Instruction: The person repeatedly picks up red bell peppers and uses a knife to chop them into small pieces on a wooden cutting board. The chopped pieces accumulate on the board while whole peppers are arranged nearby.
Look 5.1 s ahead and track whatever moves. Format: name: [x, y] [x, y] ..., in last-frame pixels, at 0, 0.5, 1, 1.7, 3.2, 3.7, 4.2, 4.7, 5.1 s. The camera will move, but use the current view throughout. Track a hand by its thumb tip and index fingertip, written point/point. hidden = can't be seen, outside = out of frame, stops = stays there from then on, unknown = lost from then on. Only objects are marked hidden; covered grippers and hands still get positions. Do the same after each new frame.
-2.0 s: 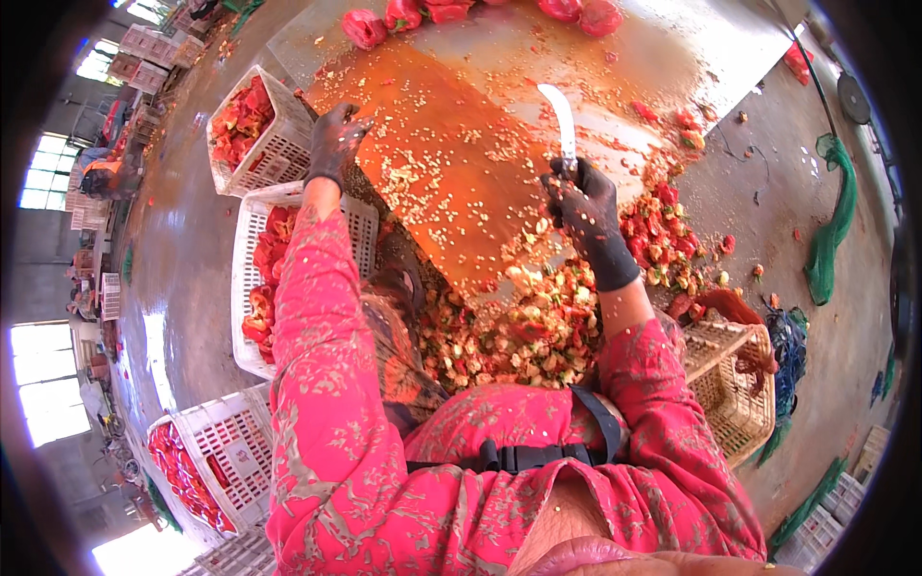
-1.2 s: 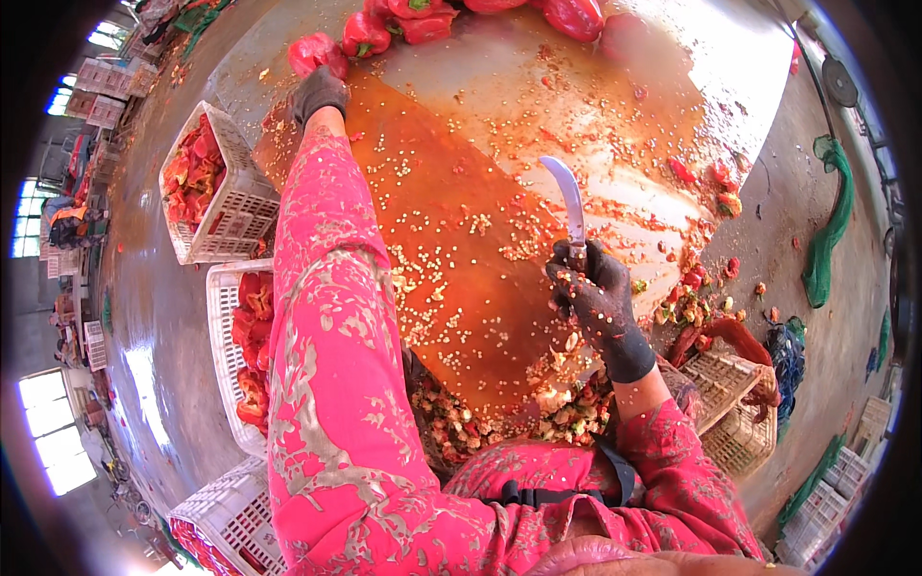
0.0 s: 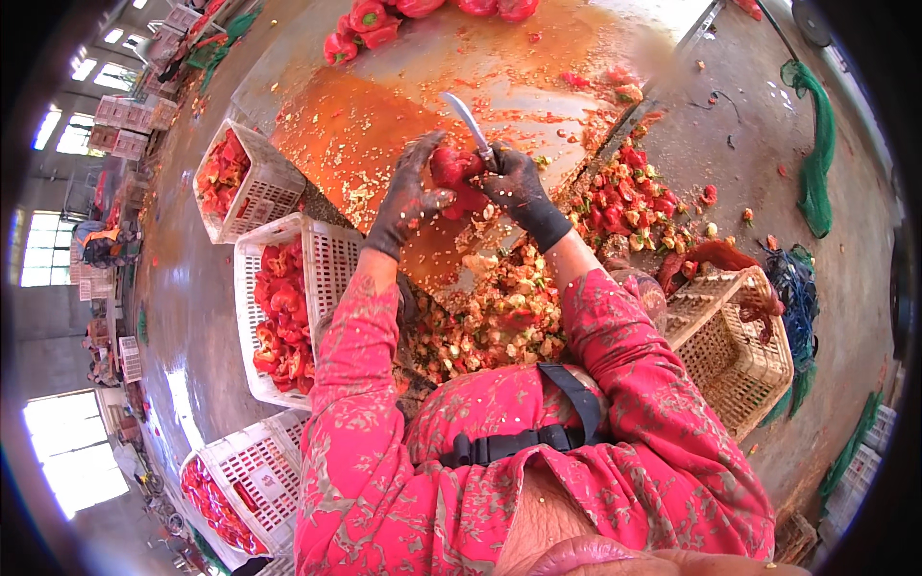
curved knife: [474, 130] [462, 154] [492, 178] [447, 165] [508, 112] [487, 117] [509, 119] [477, 119] [233, 220]
red bell pepper: [458, 180] [449, 169] [444, 164] [446, 198] [448, 191] [427, 203] [367, 230] [401, 265] [353, 279]
left hand: [456, 194]/[441, 142] [443, 170]/[436, 155] [432, 157]/[425, 148] [441, 176]/[432, 174] [440, 198]/[433, 177] [407, 214]/[400, 187] [366, 227]/[367, 218] [406, 250]/[408, 238] [370, 255]/[360, 246]
right hand: [484, 176]/[484, 164] [484, 191]/[489, 177] [518, 212]/[526, 204] [471, 211]/[474, 177] [485, 165]/[492, 156] [472, 169]/[475, 166] [516, 151]/[519, 149] [472, 167]/[490, 164] [261, 268]/[267, 229]

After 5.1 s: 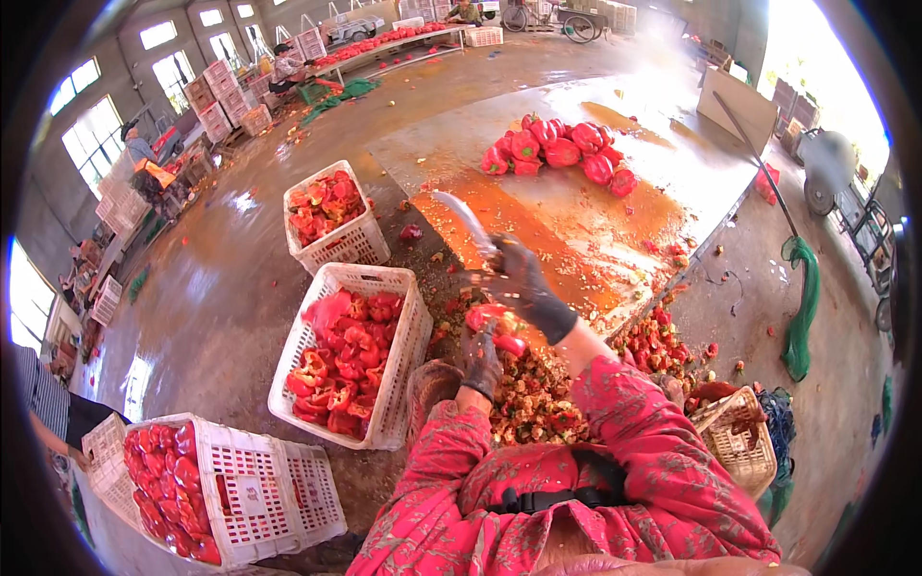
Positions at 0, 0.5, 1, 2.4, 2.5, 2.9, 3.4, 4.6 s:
curved knife: [473, 228] [563, 271] [582, 264] [585, 271] [568, 277] [566, 292] [587, 314] [590, 306]
red bell pepper: [496, 325] [534, 307] [537, 308] [548, 313] [539, 312] [532, 290] [538, 262] [551, 281]
left hand: [492, 320]/[483, 312] [537, 315]/[517, 298] [531, 315]/[520, 307] [545, 320]/[533, 313] [533, 312]/[519, 308] [515, 290]/[499, 285] [521, 270]/[508, 260] [536, 286]/[519, 283]
right hand: [482, 271]/[488, 250] [549, 313]/[548, 304] [554, 308]/[562, 305] [561, 306]/[572, 308] [567, 318]/[575, 317] [577, 329]/[583, 325] [592, 334]/[601, 322] [600, 327]/[604, 318]

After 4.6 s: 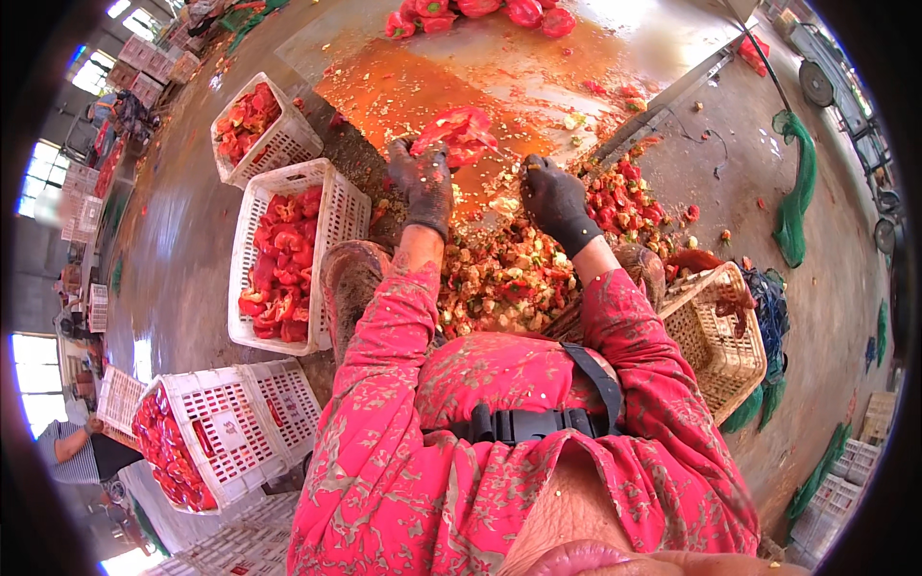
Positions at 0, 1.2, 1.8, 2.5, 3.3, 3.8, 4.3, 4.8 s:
curved knife: [511, 158] [571, 141] [591, 155] [574, 142] [561, 149] [595, 33] hidden hidden
red bell pepper: [455, 135] [373, 134] hidden hidden hidden hidden hidden hidden
left hand: [436, 144]/[417, 144] [357, 148]/[334, 146] [286, 328]/[278, 323] [249, 285]/[252, 283] [401, 46]/[389, 39] [401, 68]/[389, 63] [395, 90]/[382, 85] [423, 80]/[407, 74]
right hand: [527, 182]/[532, 172] [553, 179]/[553, 171] [561, 182]/[560, 177] [547, 175]/[550, 167] [531, 161]/[532, 159] [583, 47]/[589, 46] outside unknown

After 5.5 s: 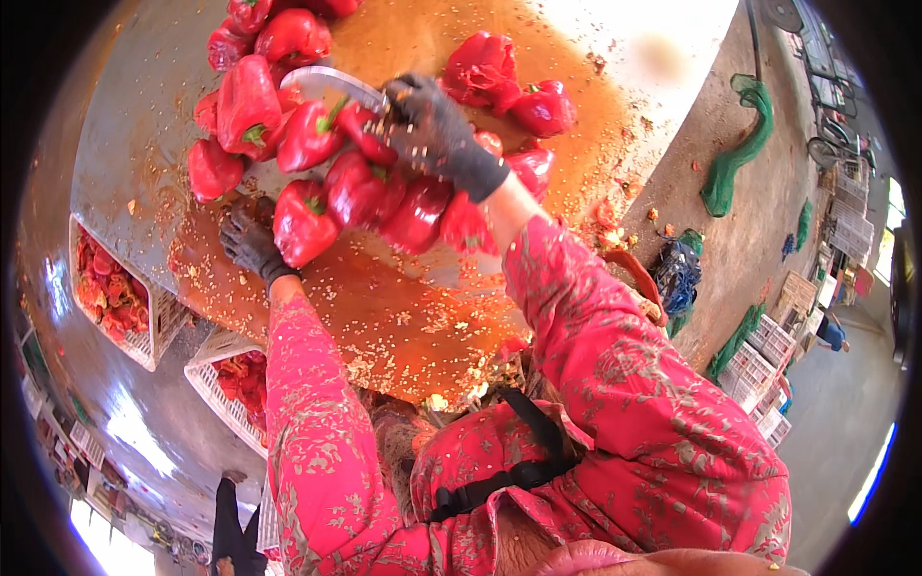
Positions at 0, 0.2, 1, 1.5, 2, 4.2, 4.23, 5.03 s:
curved knife: [346, 85] [386, 117] outside [253, 35] [297, 119] [356, 5] [352, 31] [273, 134]
red bell pepper: [415, 213] [425, 280] stops
red bell pepper: [304, 222] [339, 336] stops
red bell pepper: [310, 134] [321, 157] [295, 295] stops
red bell pepper: [357, 187] [426, 275] stops
red bell pepper: [468, 225] [507, 313] stops
red bell pepper: [367, 132] [404, 171] [447, 223] stops
red bell pepper: [215, 168] [215, 168] [215, 168] [215, 168] [207, 177] [254, 261] stops
large red bell pepper: [248, 105] [248, 105] [248, 105] [248, 105] [270, 178] [366, 215] stops
red bell pepper: [527, 170] [532, 193] [544, 263] stops
small orange-red bell pepper: [486, 145] [478, 200] [498, 253] stops
red bell pepper: [294, 37] [294, 37] [294, 37] [359, 52] [427, 135] [448, 150] stops
red bell pepper: [251, 10] [251, 10] [251, 10] [299, 45] [361, 158] [365, 264] stops
red bell pepper: [228, 48] [228, 48] [228, 48] [228, 48] [228, 48] [332, 16] [330, 32] hidden
red bell pepper: hidden outside outside outside outside [399, 45] [406, 69] hidden
left hand: [256, 214]/[234, 208] [263, 211]/[240, 203] [275, 206]/[244, 201] [280, 204]/[251, 201] [278, 200]/[251, 192] [233, 244]/[218, 240] [234, 243]/[218, 240] [235, 234]/[213, 225]
right hand: [378, 129]/[382, 102] [437, 149]/[428, 131] outside [283, 32]/[293, 25] [342, 123]/[331, 109] [386, 19]/[380, 17] [398, 41]/[393, 39] [317, 135]/[312, 112]

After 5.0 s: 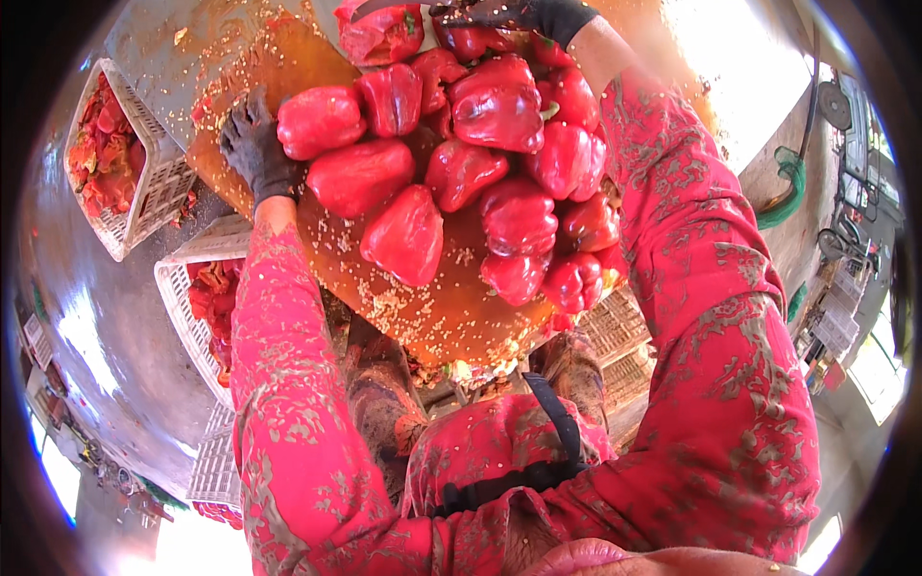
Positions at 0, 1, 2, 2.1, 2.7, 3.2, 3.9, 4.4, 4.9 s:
curved knife: [396, 4] hidden [618, 304] [606, 303] [505, 340] [466, 313] [522, 323] [537, 285] [501, 375]
red bell pepper: [516, 274] [516, 274] [522, 248] [492, 271] [449, 319] [452, 322] [435, 288] [476, 333] [469, 344]
left hand: [282, 110]/[261, 90] [251, 109]/[243, 96] [509, 262]/[503, 248] [494, 288]/[479, 267] [453, 334]/[429, 322] [454, 341]/[430, 327] [440, 288]/[410, 267] [481, 335]/[483, 321] [451, 296]/[459, 276]
right hand: [449, 23]/[446, 4] [679, 97]/[684, 91] [578, 328]/[579, 318] [568, 327]/[572, 319] [511, 359]/[519, 348] [489, 329]/[494, 316] [515, 349]/[522, 335] [499, 319]/[514, 304] [494, 394]/[506, 372]

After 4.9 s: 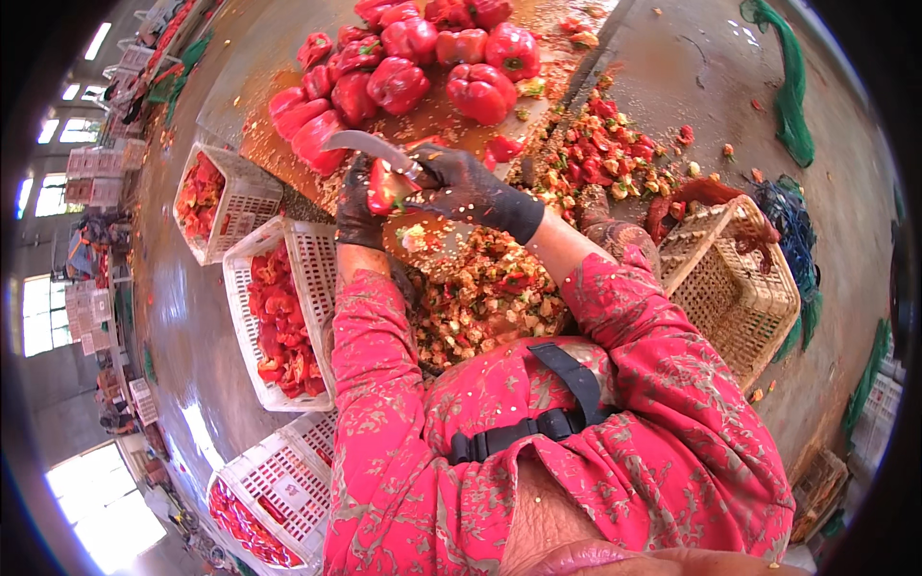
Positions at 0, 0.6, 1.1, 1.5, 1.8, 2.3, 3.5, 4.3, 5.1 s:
curved knife: [375, 147] [398, 158] [530, 55] [399, 172] [398, 126] [460, 85] [466, 95] [501, 56] [446, 77]
red bell pepper: [392, 183] [411, 163] [438, 191] [428, 191] [396, 190] hidden hidden hidden hidden
red pepper half: hidden hidden hidden hidden hidden [409, 165] [432, 141] [445, 162] hidden
left hand: [374, 153]/[386, 146] [381, 145]/[384, 137] [412, 155]/[422, 147] [402, 168]/[418, 144] [399, 172]/[413, 159] [306, 218]/[283, 207] [413, 141]/[417, 120] [446, 167]/[428, 138] [328, 138]/[311, 127]
right hand: [409, 208]/[406, 169] [437, 220]/[427, 183] [490, 128]/[494, 112] [452, 207]/[438, 165] [492, 105]/[491, 96] [478, 154]/[485, 115] [478, 131]/[457, 131] [474, 118]/[476, 99] [450, 140]/[455, 123]

